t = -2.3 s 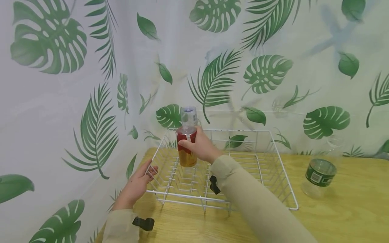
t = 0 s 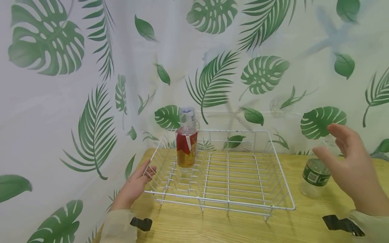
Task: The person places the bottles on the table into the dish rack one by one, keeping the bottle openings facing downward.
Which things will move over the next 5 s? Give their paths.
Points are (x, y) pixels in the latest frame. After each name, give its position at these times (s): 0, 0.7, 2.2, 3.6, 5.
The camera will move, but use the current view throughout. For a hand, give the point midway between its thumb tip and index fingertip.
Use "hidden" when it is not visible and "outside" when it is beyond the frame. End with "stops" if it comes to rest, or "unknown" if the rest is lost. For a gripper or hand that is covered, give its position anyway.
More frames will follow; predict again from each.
clear plastic bottle with green label: (317, 171) (317, 171) (314, 163) (265, 187) (234, 223)
left hand: (159, 162) (159, 162) (160, 161) (182, 159) (238, 213)
right hand: (319, 133) (322, 154) (302, 164) (277, 185) (247, 212)

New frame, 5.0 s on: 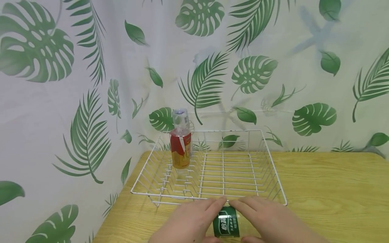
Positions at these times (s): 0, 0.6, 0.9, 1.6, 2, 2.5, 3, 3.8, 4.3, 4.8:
clear plastic bottle with green label: (224, 222) (224, 225) (224, 224) (221, 210) (224, 205) (238, 217) (244, 221) (250, 216) (253, 211) (254, 211)
left hand: (229, 211) (230, 218) (228, 217) (228, 207) (232, 199) (244, 206) (249, 213) (215, 179) (177, 158) (157, 159)
right hand: (238, 211) (234, 214) (234, 213) (249, 191) (258, 177) (257, 179) (248, 191) (255, 187) (257, 183) (257, 182)

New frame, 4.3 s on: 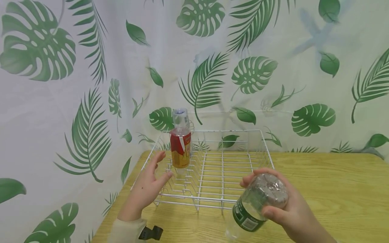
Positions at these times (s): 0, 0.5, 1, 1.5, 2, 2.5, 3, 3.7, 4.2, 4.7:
clear plastic bottle with green label: (252, 210) (253, 210) (253, 209) (235, 187) (195, 156) (181, 159) stops
left hand: (177, 157) (156, 158) (152, 160) (153, 162) (153, 162) (153, 163) (153, 163) (154, 162) (161, 156) (181, 160)
right hand: (256, 182) (256, 181) (257, 180) (248, 156) (207, 130) (190, 133) (185, 137) (198, 135) (252, 149) (313, 158)

